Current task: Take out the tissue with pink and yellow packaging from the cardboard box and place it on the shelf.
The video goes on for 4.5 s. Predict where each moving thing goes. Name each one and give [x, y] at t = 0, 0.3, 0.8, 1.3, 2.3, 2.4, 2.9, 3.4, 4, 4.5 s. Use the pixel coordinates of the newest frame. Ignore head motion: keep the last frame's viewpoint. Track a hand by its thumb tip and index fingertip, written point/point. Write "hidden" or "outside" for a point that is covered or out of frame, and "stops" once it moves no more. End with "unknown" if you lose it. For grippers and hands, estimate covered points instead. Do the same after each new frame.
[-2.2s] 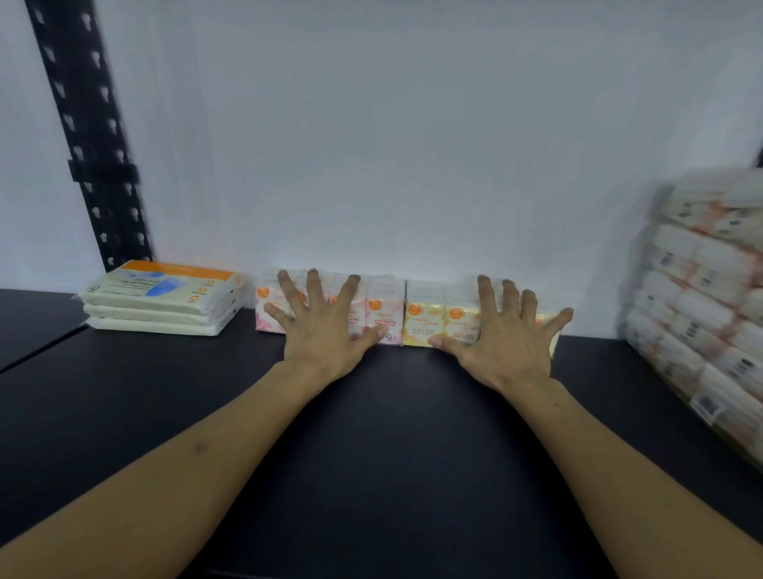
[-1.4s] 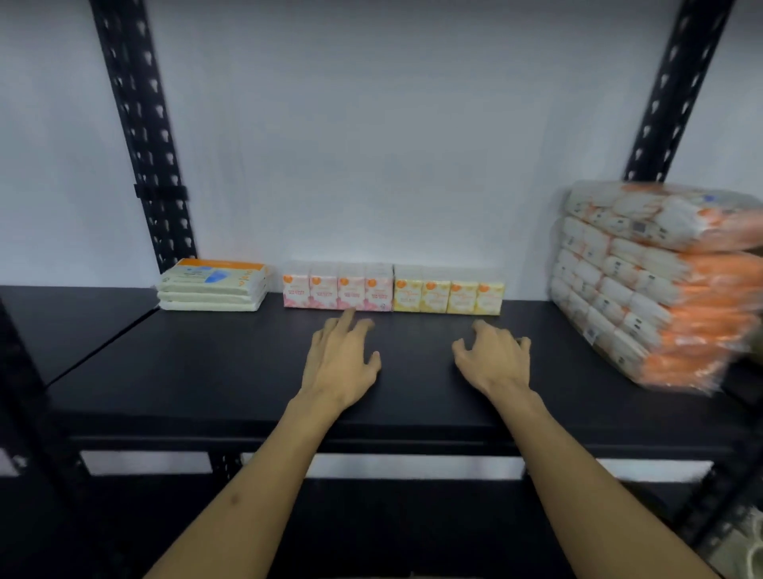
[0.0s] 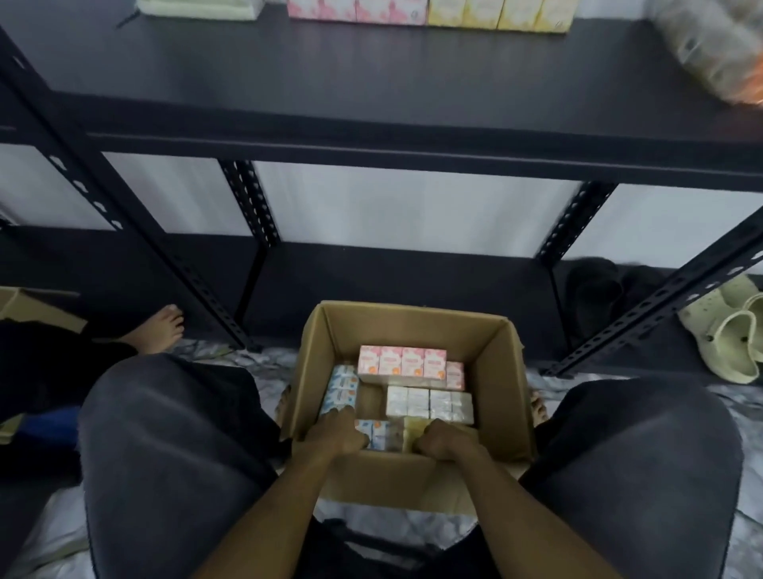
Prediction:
yellow tissue multipack: [429, 405] [429, 405] [429, 405] [429, 405] [435, 407] [436, 409] [435, 427] [395, 405] [261, 34] [351, 0]
yellow tissue multipack: [432, 432] [432, 432] [442, 429] [435, 422] [429, 420] [430, 427] [433, 456] [450, 406] [675, 70] [599, 13]
left hand: [369, 435]/[353, 411] [368, 437]/[339, 402] [377, 427]/[381, 400] [387, 406]/[388, 403] [396, 401]/[393, 413] [396, 403]/[392, 415] [385, 438]/[387, 426] [366, 408]/[361, 417] outside/[92, 42] outside/[249, 23]
right hand: [416, 448]/[424, 451] [412, 446]/[425, 441] [405, 442]/[419, 415] [399, 429]/[414, 418] [411, 429]/[413, 419] [413, 434]/[414, 428] [430, 450]/[428, 445] [460, 390]/[455, 386] outside outside

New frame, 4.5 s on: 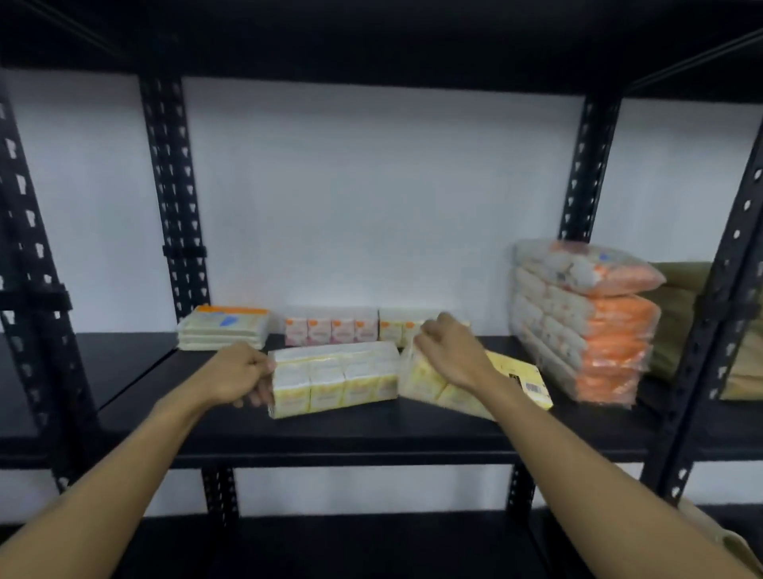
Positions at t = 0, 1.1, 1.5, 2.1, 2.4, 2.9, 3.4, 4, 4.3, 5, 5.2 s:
yellow tissue multipack: [335, 377] [348, 369] [353, 374] [354, 376] [352, 375] [343, 382] [346, 377] [351, 345] [355, 332] [331, 358] [335, 373]
left hand: [271, 362]/[270, 390] [356, 345]/[339, 341] [366, 377]/[348, 363] [361, 352]/[345, 350] [360, 352]/[344, 348] [358, 391]/[337, 369] [378, 386]/[351, 343] [382, 308]/[374, 284] [338, 293]/[315, 292] [298, 339]/[277, 317] [299, 370]/[275, 353]
right hand: [418, 333]/[424, 349] [454, 341]/[465, 363] [455, 339]/[465, 363] [466, 371]/[470, 372] [473, 340]/[474, 355] [459, 345]/[462, 359] [454, 365]/[456, 360] [448, 365]/[446, 360] [448, 366]/[446, 362] [425, 384]/[442, 359] [422, 386]/[438, 359]

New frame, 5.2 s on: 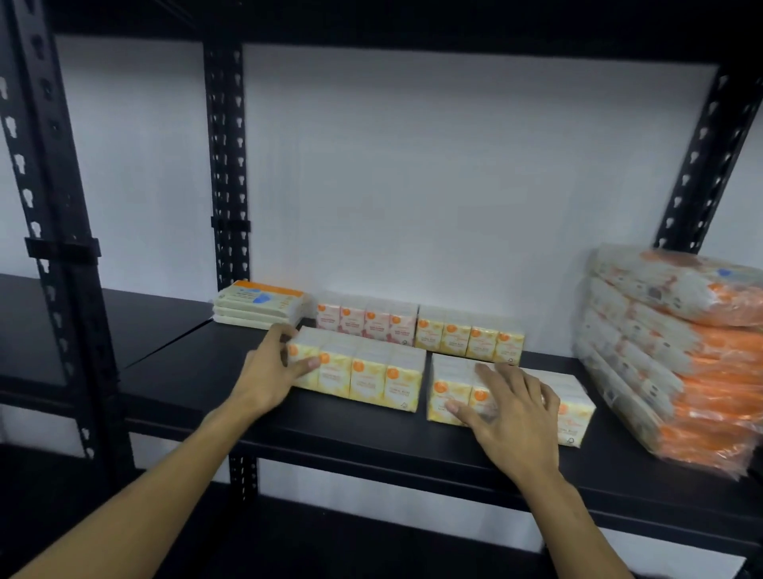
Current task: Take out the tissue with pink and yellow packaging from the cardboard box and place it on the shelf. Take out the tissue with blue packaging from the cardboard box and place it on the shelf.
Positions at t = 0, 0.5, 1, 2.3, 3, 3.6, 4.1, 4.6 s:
yellow tissue multipack: [356, 369] [357, 368] [354, 351] [362, 338] [360, 328] stops
yellow tissue multipack: [510, 400] [501, 395] [483, 372] [481, 355] [476, 348] stops
left hand: [318, 360]/[296, 338] [388, 387]/[383, 339] [378, 364]/[377, 329] [387, 353]/[376, 309] [397, 485]/[380, 432] outside outside outside
right hand: [454, 401]/[479, 372] [456, 414]/[483, 360] [439, 381]/[465, 341] [438, 368]/[474, 327] [449, 485]/[461, 455] outside outside outside

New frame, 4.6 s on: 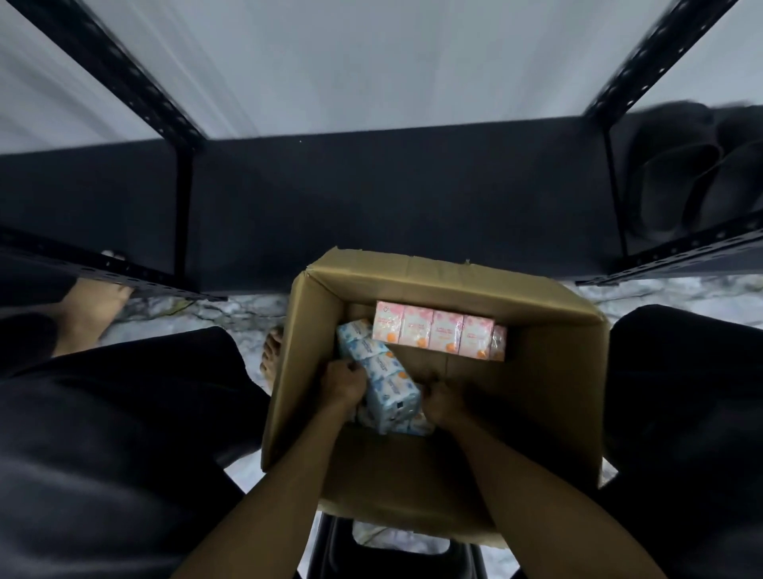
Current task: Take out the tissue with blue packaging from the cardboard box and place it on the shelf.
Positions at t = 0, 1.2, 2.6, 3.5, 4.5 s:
left hand: [359, 365]/[357, 368] [355, 349]/[345, 365] unknown

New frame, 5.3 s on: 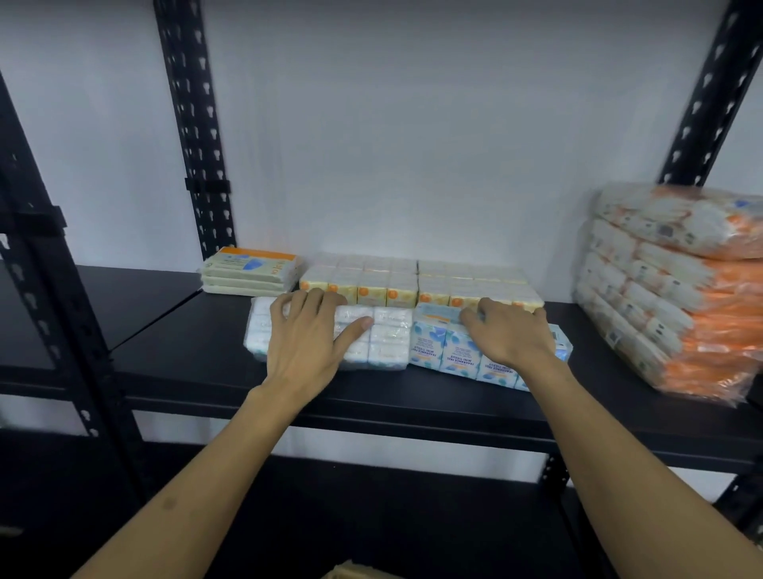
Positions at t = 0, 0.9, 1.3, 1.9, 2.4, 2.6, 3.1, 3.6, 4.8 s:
blue tissue multipack: [330, 333] [331, 335] [331, 335] [332, 336] [330, 335] [332, 333] [339, 338] [331, 306] [343, 327]
left hand: [362, 317]/[339, 310] [361, 336]/[345, 313] [360, 338]/[344, 316] [362, 336]/[346, 314] [378, 343]/[368, 299] [399, 321]/[377, 287] [404, 366]/[410, 302] [404, 308]/[409, 264] [303, 308]/[276, 266]
right hand: [470, 303]/[481, 320] [467, 352]/[488, 340] [474, 289]/[488, 315] [472, 326]/[491, 326] [469, 332]/[483, 320] [471, 332]/[484, 321] [470, 331]/[484, 321] [470, 332]/[484, 324] [451, 366]/[471, 313]

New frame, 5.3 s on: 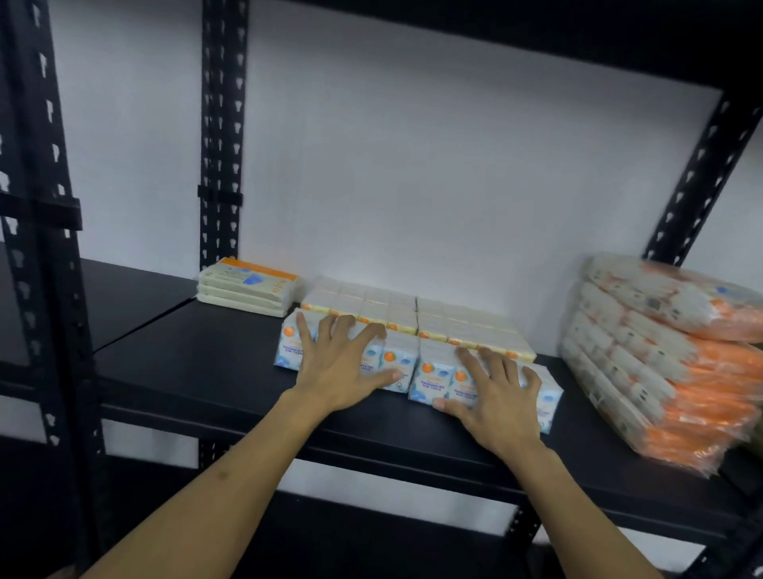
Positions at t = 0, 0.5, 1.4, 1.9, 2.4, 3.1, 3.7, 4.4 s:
left hand: [399, 370]/[381, 334] [398, 361]/[382, 315] [390, 415]/[381, 374] outside/[372, 549] outside outside outside outside
right hand: [438, 398]/[461, 352] [437, 386]/[458, 341] [453, 422]/[469, 377] outside outside outside outside outside

